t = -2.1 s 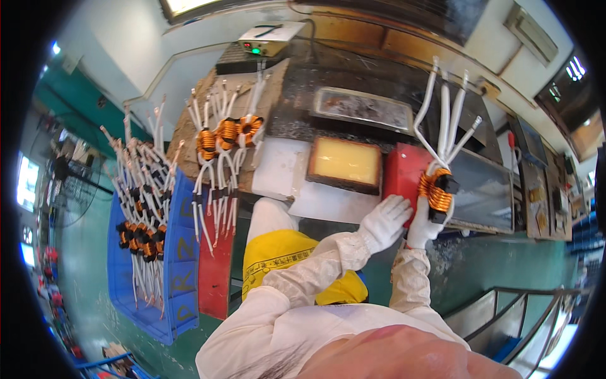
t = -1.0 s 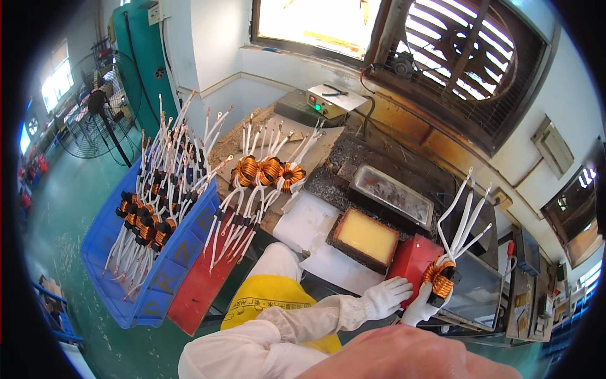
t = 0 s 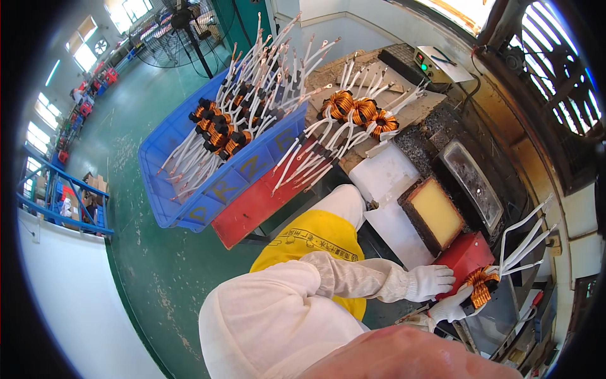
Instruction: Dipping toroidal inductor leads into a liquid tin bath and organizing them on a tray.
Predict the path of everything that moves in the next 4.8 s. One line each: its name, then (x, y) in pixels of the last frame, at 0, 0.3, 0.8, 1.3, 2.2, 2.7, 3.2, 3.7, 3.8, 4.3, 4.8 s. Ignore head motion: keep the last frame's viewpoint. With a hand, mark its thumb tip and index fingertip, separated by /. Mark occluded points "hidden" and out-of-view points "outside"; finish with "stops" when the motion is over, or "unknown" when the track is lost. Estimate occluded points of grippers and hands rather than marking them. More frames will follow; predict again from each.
copper toroidal inductor with white leads: (481, 286) (480, 285) (481, 287) (481, 286) (474, 289) (473, 289) (475, 289) (477, 286) (477, 284) (434, 208) (357, 102)
left hand: (431, 299)/(450, 288) (431, 298)/(449, 288) (430, 298)/(449, 289) (431, 298)/(449, 288) (427, 296)/(448, 288) (427, 295)/(447, 287) (457, 300)/(471, 275) (464, 308)/(471, 277) (464, 304)/(471, 279) (437, 215)/(443, 207) (367, 102)/(367, 100)
right hand: (471, 288)/(483, 296) (470, 288)/(483, 295) (471, 289)/(483, 298) (471, 288)/(483, 295) (462, 290)/(478, 302) (461, 289)/(477, 300) (463, 286)/(479, 298) (460, 283)/(482, 294) (457, 281)/(482, 292) (438, 259)/(462, 248) (456, 269)/(466, 264)

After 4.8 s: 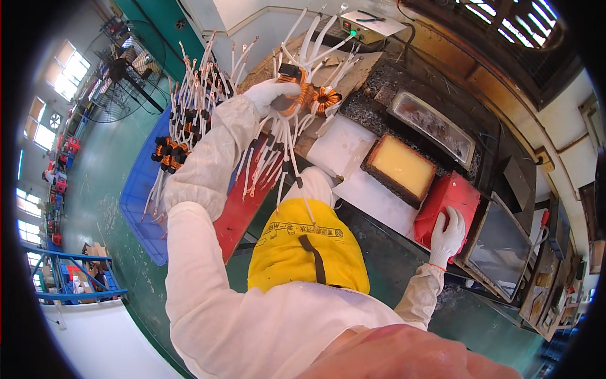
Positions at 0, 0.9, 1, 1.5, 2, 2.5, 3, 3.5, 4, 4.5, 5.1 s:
copper toroidal inductor with white leads: (197, 167) (197, 167) (197, 167) (197, 167) (197, 167) (197, 167) (197, 167) (195, 170) (188, 170) (147, 168) (169, 253)
left hand: (297, 88)/(298, 86) (304, 99)/(283, 89) (303, 105)/(284, 90) (291, 171)/(284, 169) (279, 186)/(284, 181) (247, 174)/(252, 167) (199, 182)/(193, 176) (200, 182)/(194, 177) (196, 180)/(189, 177) (145, 162)/(138, 155) (183, 258)/(171, 235)
right hand: (443, 215)/(451, 208) (446, 217)/(449, 213) (446, 217)/(449, 214) (446, 215)/(449, 211) (449, 213)/(452, 210) (451, 211)/(454, 209) (453, 211)/(456, 209) (453, 211)/(456, 208) (452, 212)/(455, 209) (451, 213)/(454, 210) (307, 251)/(305, 217)

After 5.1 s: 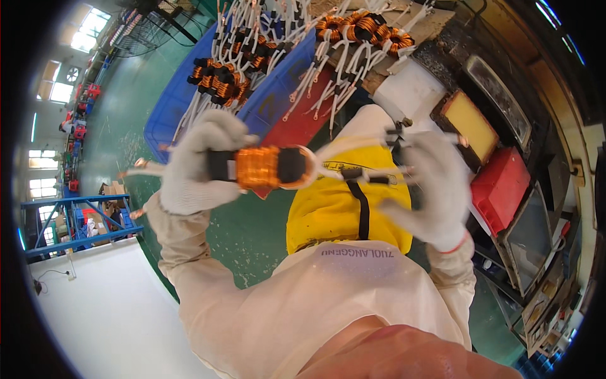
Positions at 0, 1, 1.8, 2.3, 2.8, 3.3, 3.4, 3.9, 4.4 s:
copper toroidal inductor with white leads: (265, 167) (351, 166) (354, 158) (350, 160) (350, 166) (360, 171) (359, 172) (358, 175) (357, 166)
left hand: (238, 186)/(227, 154) (356, 177)/(357, 154) (364, 221)/(371, 219) (387, 228)/(391, 227) (275, 127)/(306, 127) (296, 96)/(320, 110) (289, 90)/(308, 101) (283, 92)/(297, 106) (250, 111)/(279, 112)
right hand: (396, 191)/(413, 150) (347, 190)/(349, 144) (359, 162)/(357, 138) (348, 159)/(356, 144) (353, 179)/(355, 152) (366, 180)/(370, 154) (364, 180)/(368, 154) (364, 184)/(367, 157) (362, 176)/(366, 151)

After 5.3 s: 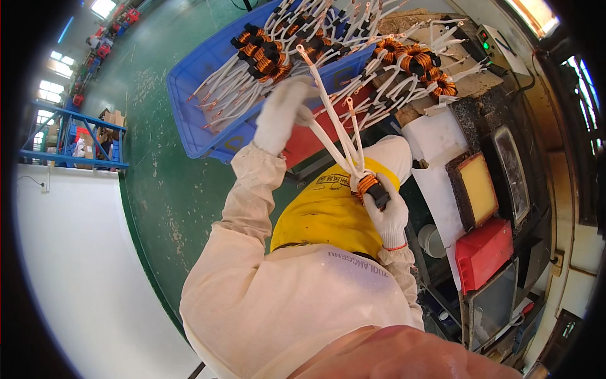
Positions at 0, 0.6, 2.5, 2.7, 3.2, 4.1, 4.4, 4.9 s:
copper toroidal inductor with white leads: (371, 189) (373, 188) (367, 190) (362, 193) (363, 192) (358, 191) (370, 187) (368, 188)
left hand: (298, 84)/(309, 85) (287, 139)/(311, 156) (340, 137)/(344, 139) (349, 117)/(355, 125) (345, 104)/(355, 112) (354, 165)/(349, 161) (350, 218)/(356, 212) (326, 133)/(355, 139)
right hand: (366, 196)/(379, 176) (368, 193)/(381, 175) (359, 196)/(376, 177) (355, 200)/(371, 179) (355, 199)/(371, 178) (352, 200)/(368, 179) (364, 195)/(378, 175) (363, 197)/(378, 177)

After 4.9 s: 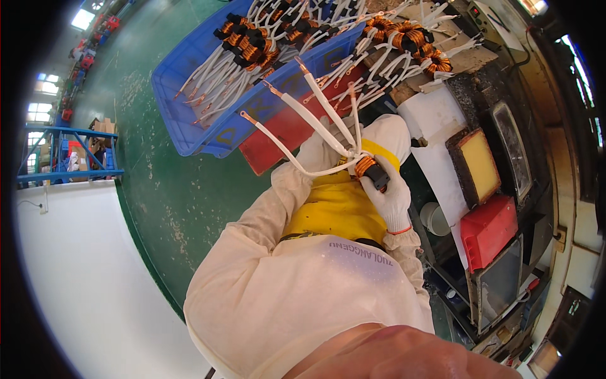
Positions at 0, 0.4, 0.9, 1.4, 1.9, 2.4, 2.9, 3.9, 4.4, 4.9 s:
copper toroidal inductor with white leads: (369, 171) (370, 171) (371, 178) (399, 194) (476, 259) (502, 255) (505, 252) stops
left hand: (322, 116)/(352, 121) (303, 116)/(352, 115) (334, 119)/(343, 126) (373, 123)/(379, 131) (463, 204)/(469, 201) (479, 198)/(481, 208) (473, 202)/(474, 214) (481, 196)/(483, 206) (480, 194)/(482, 205) (488, 207)/(489, 215)
right hand: (365, 180)/(378, 158) (365, 185)/(379, 160) (360, 198)/(385, 166) (384, 209)/(407, 185) (482, 275)/(489, 270) (503, 268)/(507, 262) (507, 263)/(511, 254) (508, 264)/(510, 264) (507, 264)/(509, 267) (500, 264)/(517, 255)

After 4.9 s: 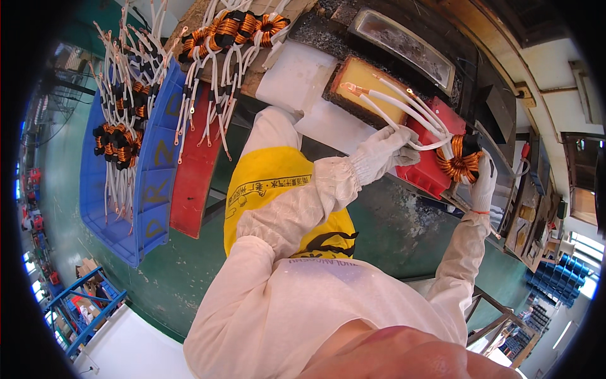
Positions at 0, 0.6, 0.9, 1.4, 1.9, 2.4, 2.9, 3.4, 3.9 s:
copper toroidal inductor with white leads: (460, 158) (460, 153) (460, 156) (459, 165) (459, 149) (460, 142) (458, 134) (457, 129) (458, 125)
left hand: (403, 132)/(412, 138) (410, 123)/(419, 128) (409, 123)/(419, 130) (399, 124)/(407, 132) (425, 93)/(435, 94) (430, 80)/(439, 79) (423, 71)/(434, 74) (418, 70)/(428, 74) (420, 68)/(428, 73)
right hand: (468, 168)/(480, 151) (474, 153)/(482, 135) (478, 153)/(480, 142) (460, 178)/(472, 159) (455, 156)/(472, 147) (455, 144)/(470, 136) (450, 135)/(467, 128) (450, 131)/(467, 125) (450, 127)/(468, 120)

